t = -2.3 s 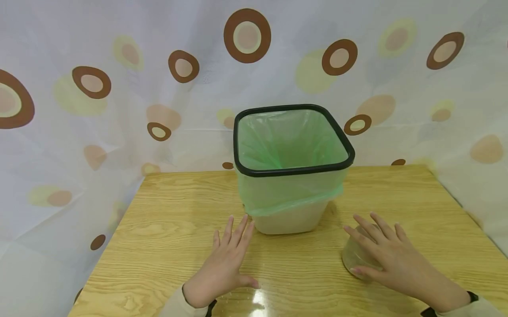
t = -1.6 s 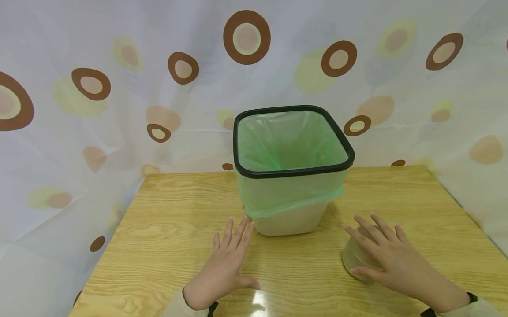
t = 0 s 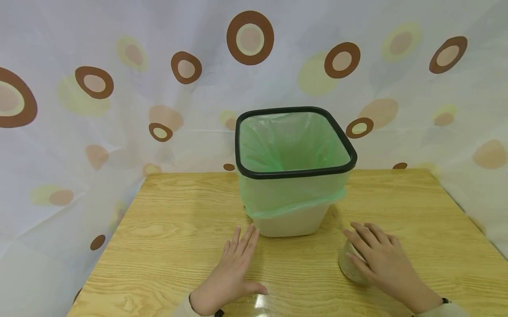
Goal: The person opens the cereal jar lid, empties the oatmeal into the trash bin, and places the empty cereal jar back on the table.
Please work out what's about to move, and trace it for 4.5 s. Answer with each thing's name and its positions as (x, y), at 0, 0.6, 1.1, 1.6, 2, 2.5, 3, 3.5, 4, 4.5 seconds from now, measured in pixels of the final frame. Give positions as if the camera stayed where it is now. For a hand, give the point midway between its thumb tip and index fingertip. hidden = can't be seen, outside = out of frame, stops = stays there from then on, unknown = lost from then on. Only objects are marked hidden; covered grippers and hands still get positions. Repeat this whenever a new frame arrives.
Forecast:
clear oatmeal jar: (358, 261) (343, 262) (337, 261) (330, 264) (324, 265) (317, 265) (311, 266) (306, 267) (303, 268) (299, 269)
round beige jar lid: (365, 250) (350, 250) (343, 251) (336, 253) (329, 254) (321, 254) (315, 255) (309, 256) (306, 257) (302, 258)
left hand: (269, 256) (270, 258) (270, 259) (271, 259) (272, 261) (273, 263) (275, 264) (277, 265) (280, 267) (282, 269)
right hand: (345, 239) (331, 241) (325, 242) (318, 245) (310, 246) (303, 248) (297, 247) (292, 248) (289, 249) (285, 250)

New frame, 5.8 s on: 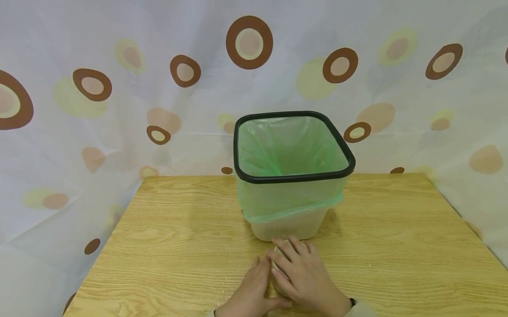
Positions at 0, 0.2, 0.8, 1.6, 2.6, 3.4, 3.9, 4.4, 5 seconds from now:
left hand: (286, 272) (289, 267) (291, 259) (290, 261) (287, 261) (290, 259) (288, 260) (292, 263) (287, 259)

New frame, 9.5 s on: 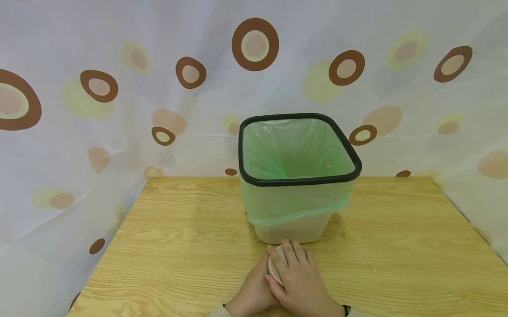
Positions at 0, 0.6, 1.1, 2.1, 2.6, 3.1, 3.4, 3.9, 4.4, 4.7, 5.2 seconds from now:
round beige jar lid: (288, 266) (288, 266) (287, 266) (288, 266) (288, 266) (288, 266) (288, 266) (288, 264) (298, 262) (307, 261) (322, 259)
right hand: (271, 255) (270, 258) (272, 258) (271, 266) (267, 260) (271, 257) (269, 260) (271, 260) (281, 256) (293, 254) (306, 251)

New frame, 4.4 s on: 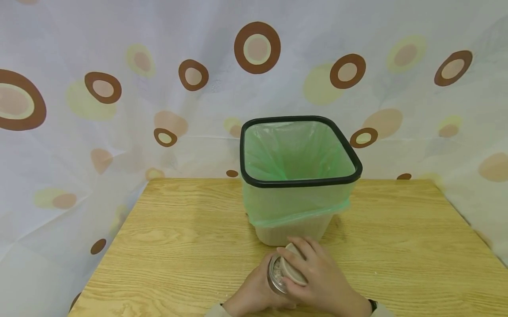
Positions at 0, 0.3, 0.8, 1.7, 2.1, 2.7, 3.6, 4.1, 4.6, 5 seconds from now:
round beige jar lid: (298, 263) (307, 262) (322, 260) (333, 263) (334, 266) (334, 271) (333, 275) (333, 277) (332, 279) (330, 281)
right hand: (282, 257) (293, 255) (306, 253) (318, 254) (319, 257) (316, 262) (312, 268) (314, 270) (315, 274) (314, 277)

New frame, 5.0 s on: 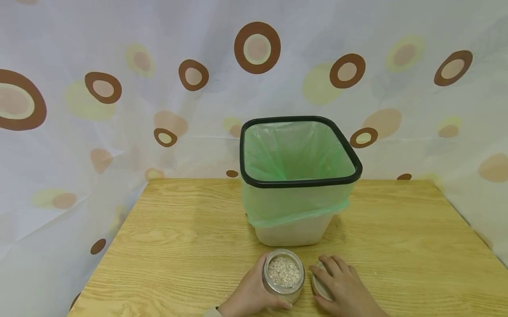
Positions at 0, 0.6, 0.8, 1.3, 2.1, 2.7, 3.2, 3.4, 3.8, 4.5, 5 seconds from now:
clear oatmeal jar: (283, 276) (283, 276) (283, 276) (284, 276) (284, 276) (284, 277) (284, 277) (285, 277) (284, 277) (272, 270) (263, 266)
round beige jar lid: (330, 281) (330, 283) (330, 284) (330, 287) (330, 290) stops
left hand: (291, 272) (291, 272) (290, 270) (289, 267) (292, 269) (292, 270) (294, 270) (294, 269) (294, 270) (282, 264) (272, 259)
right hand: (314, 277) (314, 280) (314, 281) (314, 286) (313, 291) (314, 293) (313, 287) (316, 282) (322, 272) (329, 260) (333, 253)

